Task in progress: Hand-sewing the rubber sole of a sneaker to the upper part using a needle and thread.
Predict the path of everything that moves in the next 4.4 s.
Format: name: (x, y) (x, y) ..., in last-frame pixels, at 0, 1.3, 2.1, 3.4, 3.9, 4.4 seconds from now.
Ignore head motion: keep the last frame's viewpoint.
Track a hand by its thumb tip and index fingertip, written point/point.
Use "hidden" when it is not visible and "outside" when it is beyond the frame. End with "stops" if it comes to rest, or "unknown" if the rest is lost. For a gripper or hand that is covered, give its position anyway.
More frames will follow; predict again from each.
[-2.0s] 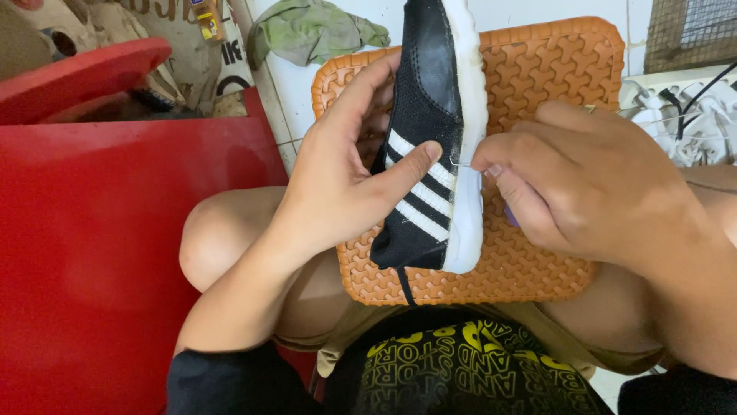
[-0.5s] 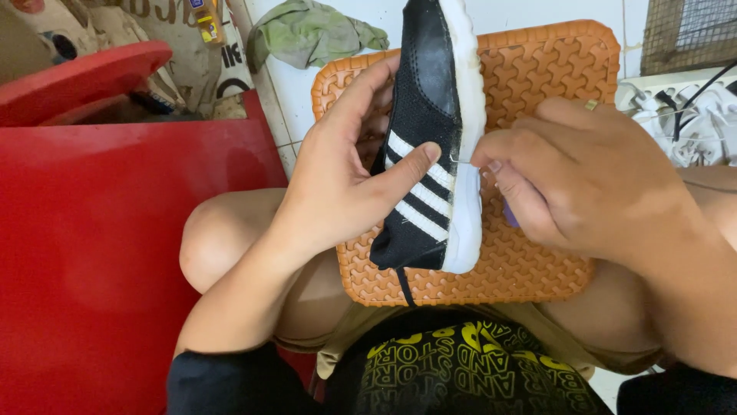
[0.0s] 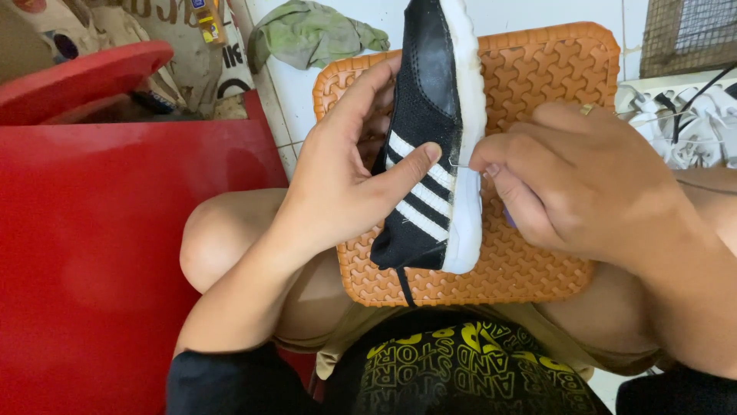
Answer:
left hand: (434, 149)/(412, 59) (436, 146)/(417, 59) (434, 149)/(410, 56) (451, 144)/(432, 141) (445, 160)/(437, 145) (443, 160)/(437, 147)
right hand: (501, 166)/(485, 158) (499, 163)/(486, 159) (500, 163)/(484, 155) (520, 158)/(503, 156) (505, 163)/(481, 149) (512, 158)/(484, 144)

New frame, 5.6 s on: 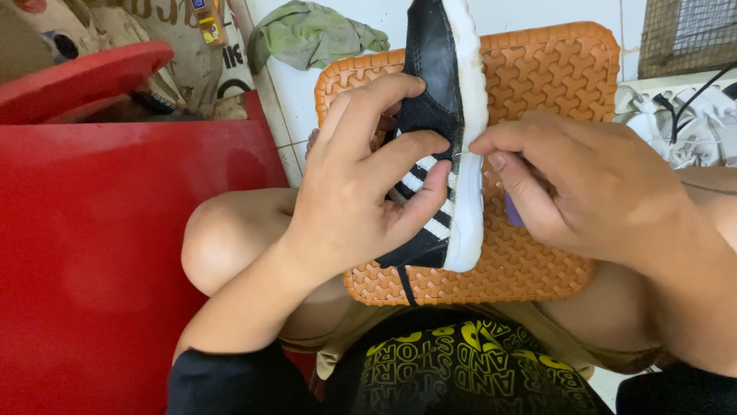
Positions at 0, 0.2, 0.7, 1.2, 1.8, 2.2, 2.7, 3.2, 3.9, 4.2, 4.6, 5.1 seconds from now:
black sneaker with white stripes: (440, 127) (440, 127) (440, 126) (439, 127) (440, 128) (439, 128) (439, 127) (452, 130) (449, 145) (455, 150) (453, 160) (445, 165)
purple-handled sewing awl: (511, 205) (510, 204) (510, 204) (513, 202) (511, 206) (510, 206) (510, 205) (521, 201) (515, 168) (529, 197) (548, 234) (530, 225)
left hand: (443, 156)/(439, 145) (443, 156)/(439, 145) (444, 157)/(438, 144) (443, 158)/(436, 145) (444, 157)/(438, 144) (443, 156)/(438, 145) (444, 157)/(438, 144) (462, 159)/(445, 150) (433, 164)/(420, 167) (436, 166)/(427, 164) (432, 141)/(419, 146) (464, 152)/(395, 11)
right hand: (506, 162)/(484, 144) (504, 159)/(481, 139) (504, 158)/(482, 140) (511, 158)/(488, 137) (504, 157)/(481, 142) (513, 160)/(485, 142) (511, 152)/(486, 142) (518, 148)/(494, 136) (521, 135)/(501, 124) (505, 129)/(490, 118) (518, 125)/(500, 111) (519, 139)/(499, 124)

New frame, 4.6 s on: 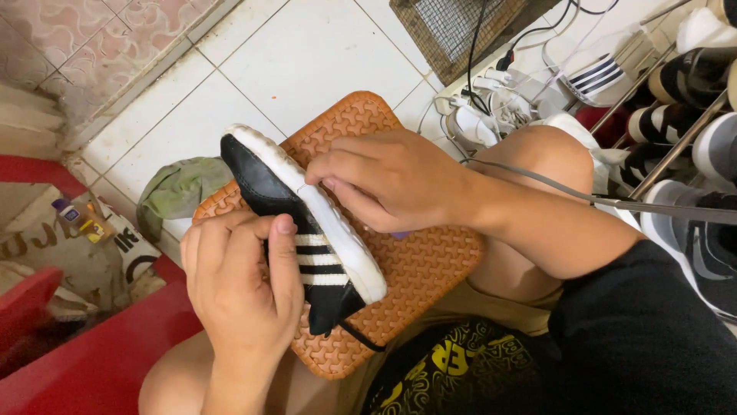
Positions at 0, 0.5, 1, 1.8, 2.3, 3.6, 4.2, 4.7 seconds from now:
black sneaker with white stripes: (305, 224) (305, 229) (324, 230) (346, 231) (345, 229) (311, 207) stops
purple-handled sewing awl: (397, 233) (386, 234) (391, 235) (397, 237) (399, 236) (379, 213) stops
left hand: (280, 222)/(277, 228) (312, 214)/(203, 159) (317, 210)/(243, 154) (346, 215)/(281, 159) (354, 216)/(280, 155) (319, 199)/(251, 145) (315, 199)/(256, 149) (316, 199)/(254, 151)
right hand: (330, 179)/(312, 178) (339, 186)/(320, 184) (338, 190)/(323, 182) (345, 185)/(327, 184) (343, 186)/(325, 187) (366, 172)/(348, 179) (363, 189)/(353, 195) (364, 189)/(353, 195)

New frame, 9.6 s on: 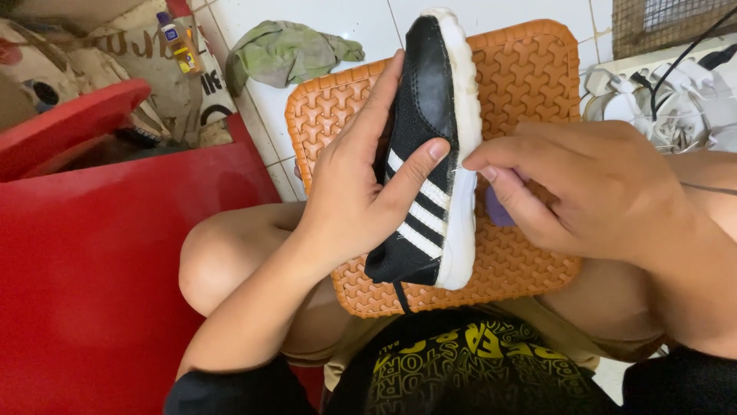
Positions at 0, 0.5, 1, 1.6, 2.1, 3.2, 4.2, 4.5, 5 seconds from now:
purple-handled sewing awl: (499, 203) (498, 203) (498, 204) (498, 203) (499, 203) (498, 204) (497, 205) (498, 204) (495, 218)
left hand: (441, 147)/(399, 54) (438, 148)/(399, 54) (439, 149)/(399, 54) (440, 148)/(401, 55) (441, 148)/(401, 54) (440, 147)/(400, 53) (440, 148)/(401, 54) (440, 146)/(399, 54) (342, 136)/(335, 117)

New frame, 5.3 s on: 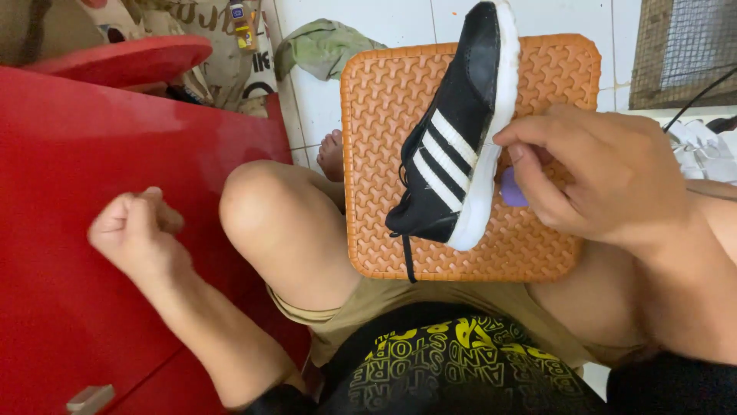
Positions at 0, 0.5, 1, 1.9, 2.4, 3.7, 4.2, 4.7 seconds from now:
black sneaker with white stripes: (458, 133) (467, 141) (499, 146) (452, 137) (451, 138) (484, 174) stops
purple-handled sewing awl: (514, 184) (525, 193) (570, 193) (499, 164) (515, 174) (544, 206) stops
left hand: (146, 200)/(144, 235) (193, 237)/(204, 268) unknown
right hand: (520, 145)/(504, 138) (522, 149)/(505, 150) (537, 167)/(521, 162) (495, 155)/(472, 152) (508, 170)/(489, 170) (529, 214)/(511, 216) (531, 212)/(519, 212) (525, 208)/(516, 208)

